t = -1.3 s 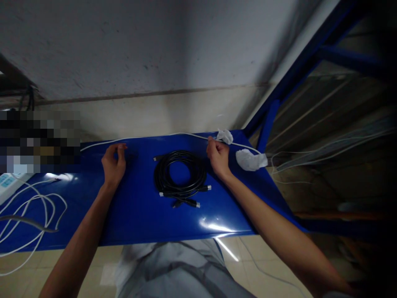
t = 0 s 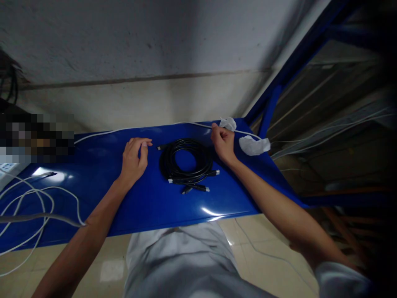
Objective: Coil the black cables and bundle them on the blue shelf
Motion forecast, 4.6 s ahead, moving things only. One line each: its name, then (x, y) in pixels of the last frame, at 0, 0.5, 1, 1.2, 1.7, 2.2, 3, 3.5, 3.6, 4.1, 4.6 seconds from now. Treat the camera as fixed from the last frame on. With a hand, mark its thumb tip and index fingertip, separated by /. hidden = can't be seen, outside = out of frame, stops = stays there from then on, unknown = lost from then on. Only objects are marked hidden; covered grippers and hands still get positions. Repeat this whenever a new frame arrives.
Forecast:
left hand: (145, 143)/(151, 143) (135, 142)/(141, 139) (132, 142)/(138, 141) (130, 142)/(137, 141) (128, 141)/(135, 141) (128, 141)/(135, 141) (134, 142)/(137, 143) (142, 146)/(143, 141) (142, 147)/(144, 142) (141, 149)/(145, 146) (138, 147)/(143, 146)
right hand: (214, 123)/(215, 140) (212, 124)/(214, 141) (213, 124)/(215, 142) (212, 124)/(215, 141) (211, 124)/(213, 142) (213, 124)/(214, 142) (211, 124)/(213, 142) (211, 125)/(213, 142) (211, 125)/(213, 142) (210, 125)/(214, 142) (190, 181)/(187, 163)

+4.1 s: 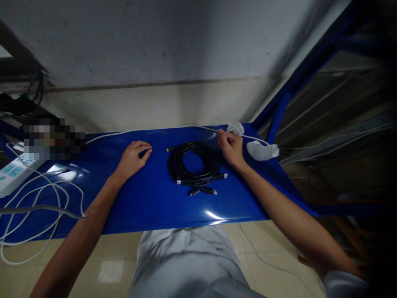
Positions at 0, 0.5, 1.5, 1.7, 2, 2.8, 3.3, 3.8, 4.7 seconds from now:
coiled black cable: (194, 164) (194, 164) (211, 159) (210, 157) (206, 154) (161, 173) (162, 174) stops
coiled black cable: hidden hidden hidden hidden hidden (210, 156) (210, 156) (210, 156) (224, 156)
left hand: (151, 150)/(154, 148) (148, 149)/(152, 148) (145, 146)/(145, 146) (144, 146)/(145, 147) (145, 146)/(145, 147) (138, 140)/(141, 138) (143, 143)/(144, 142) (146, 147)/(148, 143) (142, 146)/(144, 145)
right hand: (220, 130)/(222, 146) (199, 183)/(196, 166) (220, 169)/(217, 166) (220, 166)/(220, 165) (213, 159)/(221, 160) (163, 197)/(172, 186) (166, 197)/(169, 180) (179, 164)/(177, 147) (197, 154)/(199, 154)

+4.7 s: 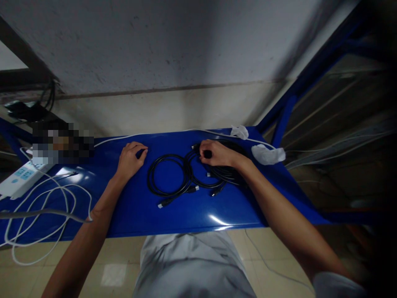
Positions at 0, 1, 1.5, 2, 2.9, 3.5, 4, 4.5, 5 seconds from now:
coiled black cable: (208, 169) (209, 168) (215, 173) stops
left hand: (146, 150)/(148, 149) (161, 160)/(160, 154) (161, 160)/(162, 155) (145, 151)/(147, 146) (144, 147)/(145, 146) (165, 161)/(167, 153) (172, 173)/(173, 170) (171, 172)/(176, 167) (169, 169)/(173, 168)
right hand: (201, 158)/(202, 159) (183, 164)/(184, 159) (185, 166)/(190, 161) (178, 178)/(172, 166) (179, 175)/(174, 169) (169, 159)/(167, 159) (184, 145)/(186, 148) (181, 159)/(178, 160) (180, 163)/(176, 163)

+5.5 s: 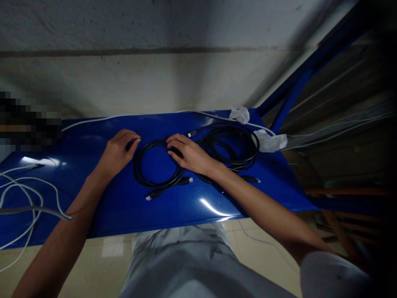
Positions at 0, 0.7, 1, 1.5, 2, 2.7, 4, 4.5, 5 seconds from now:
coiled black cable: (159, 166) (159, 165) (159, 165) (160, 170) (167, 171) stops
left hand: (140, 140)/(142, 139) (158, 153)/(160, 143) (154, 150)/(159, 140) (151, 150)/(166, 142) (166, 147)/(166, 145) (169, 151)/(167, 149) stops
right hand: (170, 152)/(165, 150) (170, 151)/(167, 153) (170, 152)/(167, 154) (169, 151)/(165, 153) (170, 145)/(168, 148) (168, 146)/(168, 144) (169, 145)/(169, 144) stops

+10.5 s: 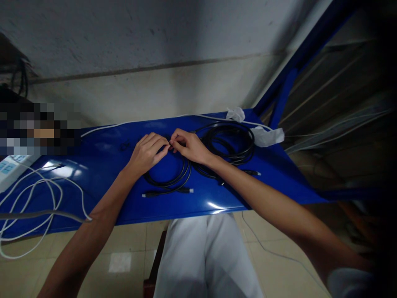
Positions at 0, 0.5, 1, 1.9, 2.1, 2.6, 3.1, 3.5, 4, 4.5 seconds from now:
right hand: (171, 143)/(173, 143) (171, 151)/(171, 146) (170, 150)/(171, 146) (171, 151)/(168, 146) (170, 151)/(169, 147) (199, 151)/(197, 137) (226, 176)/(222, 153) (229, 161)/(235, 159) (229, 157)/(232, 157) (235, 143)/(244, 141)

